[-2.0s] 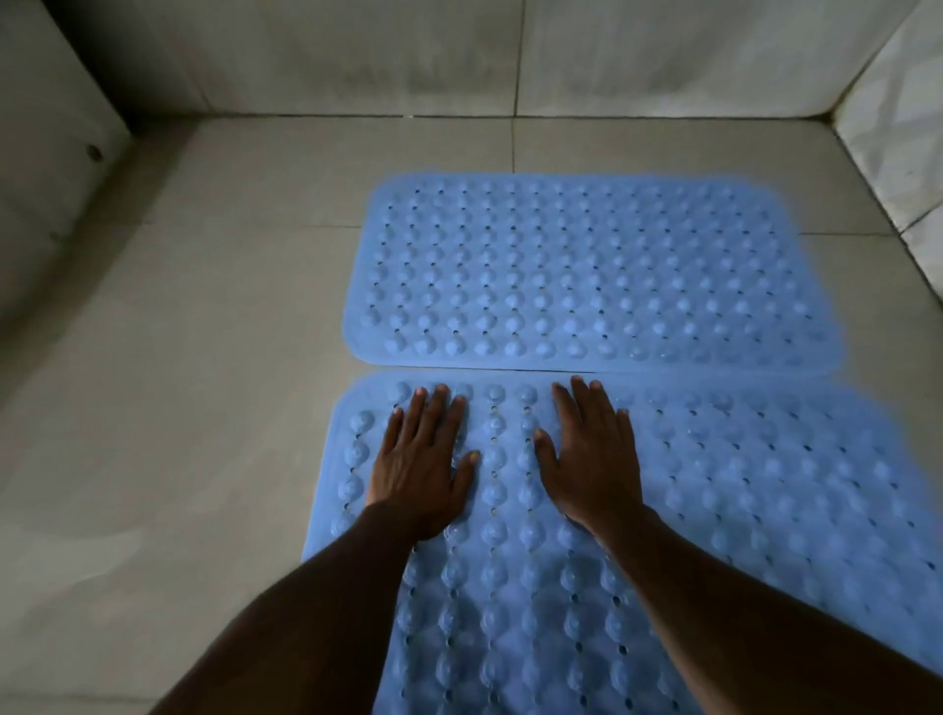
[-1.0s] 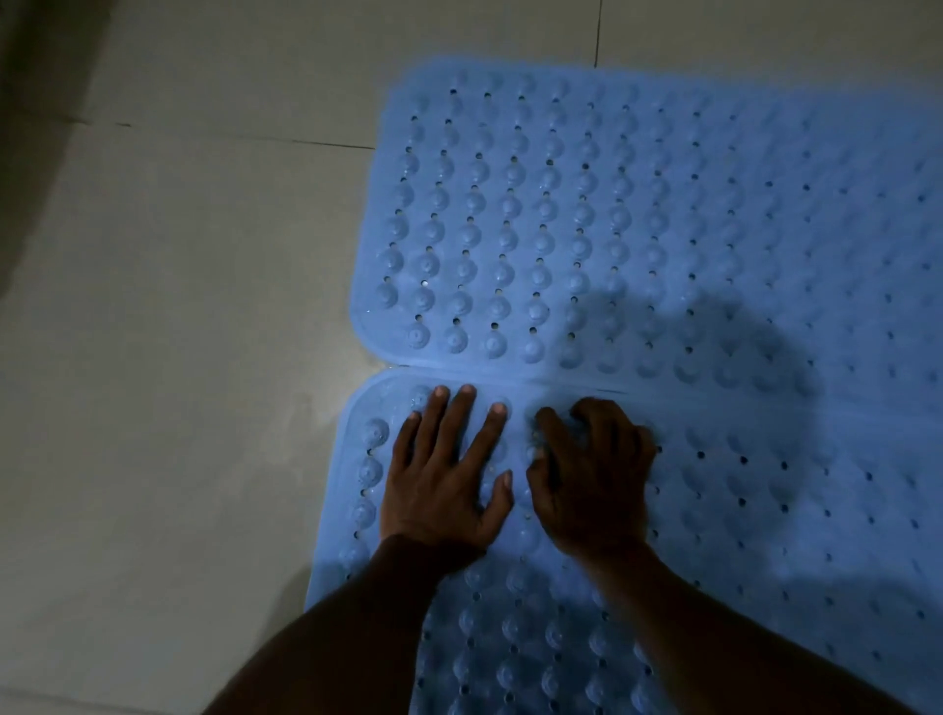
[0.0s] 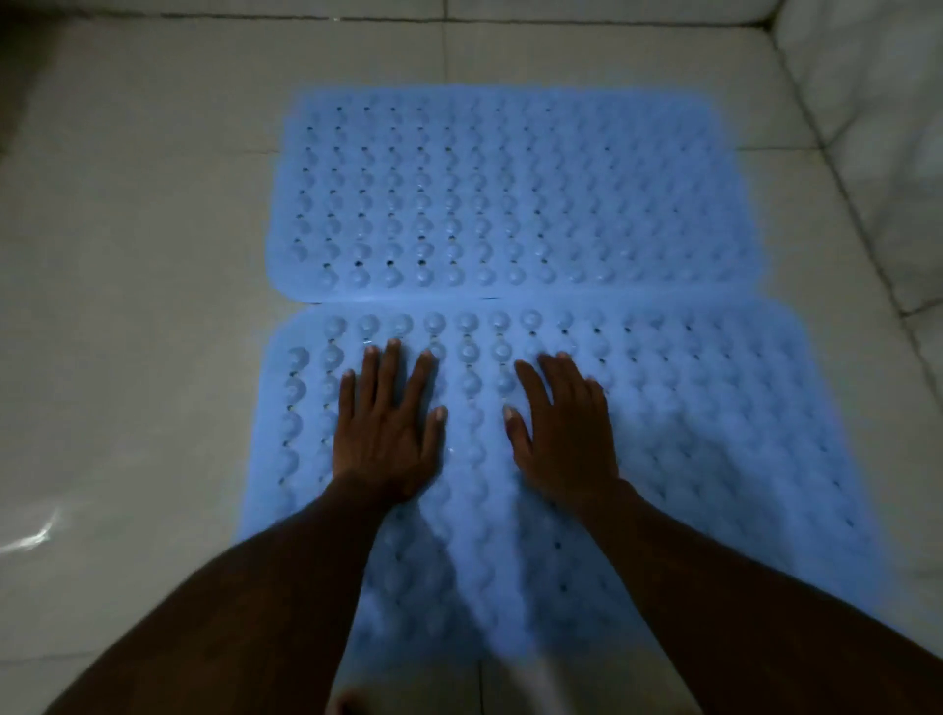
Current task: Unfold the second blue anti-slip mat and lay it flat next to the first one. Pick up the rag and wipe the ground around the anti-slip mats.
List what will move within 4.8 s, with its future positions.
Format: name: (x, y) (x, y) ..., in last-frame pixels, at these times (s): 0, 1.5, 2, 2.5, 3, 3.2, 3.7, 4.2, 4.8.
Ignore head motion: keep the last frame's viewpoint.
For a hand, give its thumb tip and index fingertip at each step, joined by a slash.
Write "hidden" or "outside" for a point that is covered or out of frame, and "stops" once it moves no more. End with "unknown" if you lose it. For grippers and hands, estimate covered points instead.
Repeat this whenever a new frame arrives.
left hand: (439, 410)/(421, 355) (678, 506)/(681, 442) (624, 501)/(624, 435) (406, 531)/(394, 458) (402, 527)/(385, 457) (404, 526)/(387, 459) (412, 524)/(390, 453) (486, 294)/(468, 220) unknown
right hand: (514, 414)/(527, 369) (730, 474)/(783, 441) (714, 469)/(758, 441) (470, 506)/(495, 452) (457, 499)/(486, 445) (458, 501)/(488, 444) (451, 512)/(480, 452) (618, 274)/(638, 201) unknown

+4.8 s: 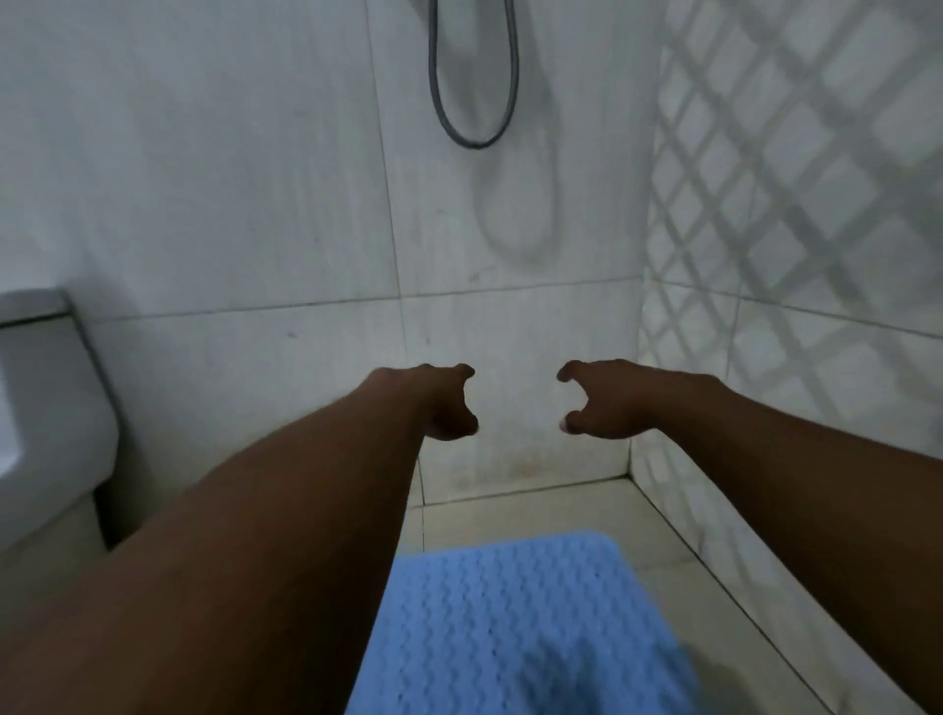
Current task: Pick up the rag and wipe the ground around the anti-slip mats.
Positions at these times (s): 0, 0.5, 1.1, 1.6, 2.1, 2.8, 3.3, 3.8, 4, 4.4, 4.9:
left hand: (474, 419)/(468, 360) (469, 391)/(465, 332) outside outside unknown
right hand: (559, 420)/(560, 367) (544, 378)/(545, 333) outside outside unknown

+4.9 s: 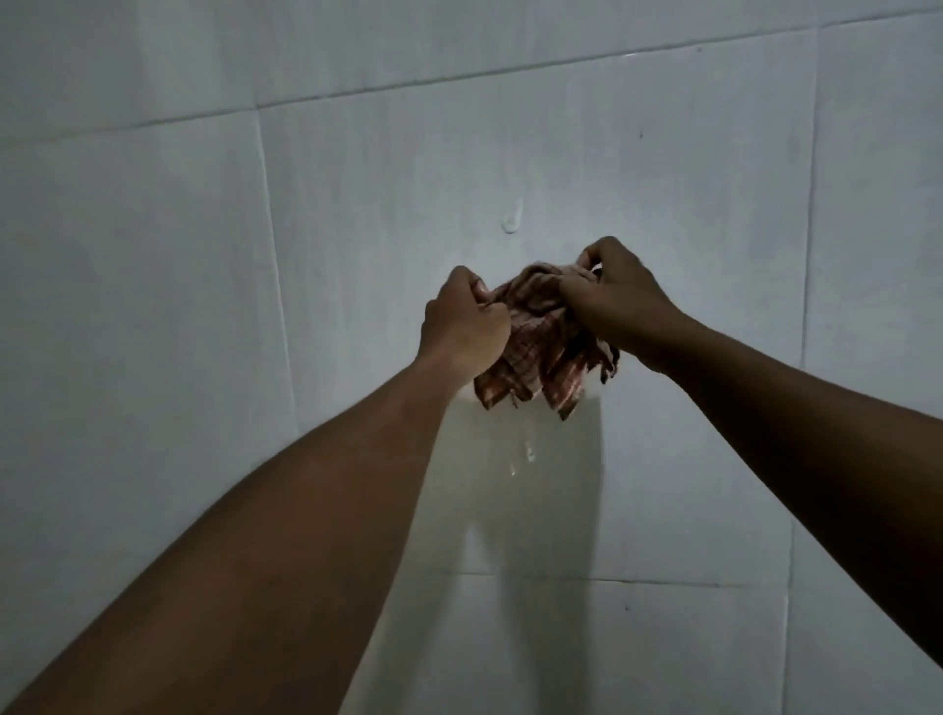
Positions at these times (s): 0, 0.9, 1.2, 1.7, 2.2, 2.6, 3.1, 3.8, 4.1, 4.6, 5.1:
red checkered rag: (542, 336) outside outside hidden hidden hidden hidden hidden hidden hidden hidden
left hand: (488, 309)/(490, 303) outside unknown
right hand: (557, 278)/(571, 276) outside outside unknown

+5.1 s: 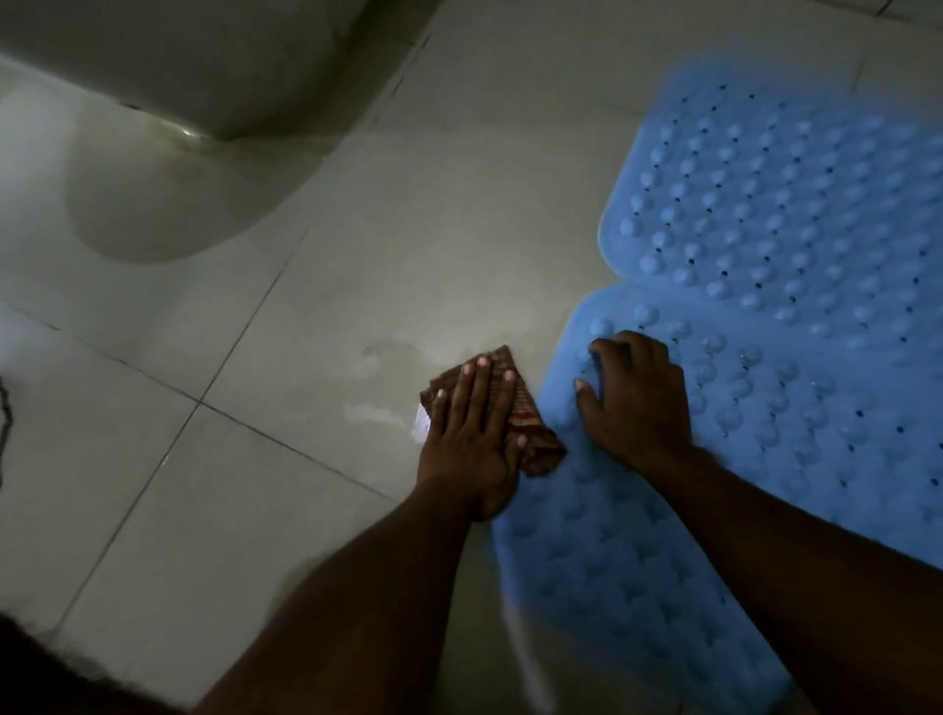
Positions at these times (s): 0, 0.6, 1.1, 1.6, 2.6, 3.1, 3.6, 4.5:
red checkered rag: (498, 410) (564, 227) (611, 130) (642, 79) (808, 35) (825, 33) (852, 47) outside
left hand: (517, 430)/(502, 369) (584, 245)/(559, 196) (626, 151)/(610, 106) (675, 119)/(631, 89) (816, 79)/(809, 62) (736, 130)/(730, 96) (733, 134)/(732, 96) outside
right hand: (585, 389)/(601, 359) (640, 231)/(662, 199) (690, 173)/(708, 150) (713, 176)/(734, 154) (752, 173)/(788, 149) (801, 141)/(830, 114) (824, 86)/(817, 67) outside

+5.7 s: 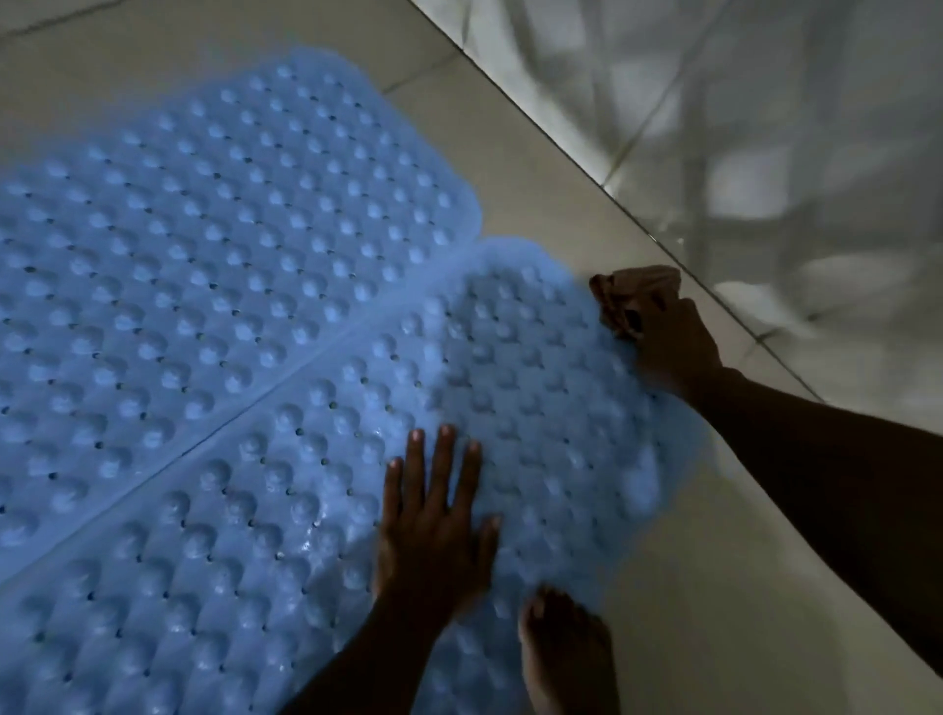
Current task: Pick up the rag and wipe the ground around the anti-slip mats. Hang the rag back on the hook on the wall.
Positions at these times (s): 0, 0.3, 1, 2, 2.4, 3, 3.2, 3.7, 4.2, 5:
red checkered rag: (635, 299) (739, 439) (640, 641) outside outside outside outside outside hidden hidden
left hand: (490, 518)/(468, 449) (493, 509)/(465, 439) (464, 580)/(452, 505) outside outside outside outside outside unknown
right hand: (631, 343)/(632, 300) (721, 480)/(724, 431) (645, 656)/(649, 607) (451, 694)/(451, 645) outside/(254, 693) outside/(185, 652) outside/(185, 650) outside unknown

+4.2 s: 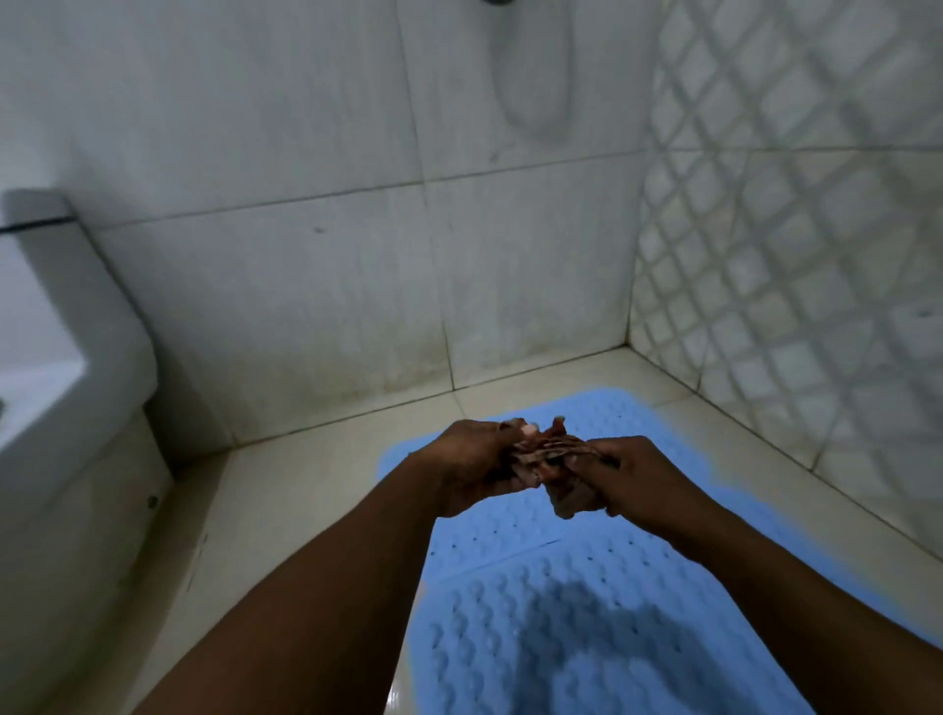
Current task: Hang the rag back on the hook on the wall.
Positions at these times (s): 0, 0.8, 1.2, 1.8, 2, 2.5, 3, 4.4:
red checkered rag: (557, 464) (602, 455) (615, 477) (610, 213) outside hidden hidden hidden
left hand: (531, 430)/(535, 446) (588, 426)/(583, 447) (590, 460)/(595, 450) (562, 173)/(587, 180) outside unknown
right hand: (573, 455)/(567, 486) (655, 366)/(636, 393) (650, 418)/(643, 437) (697, 221)/(679, 229) outside unknown

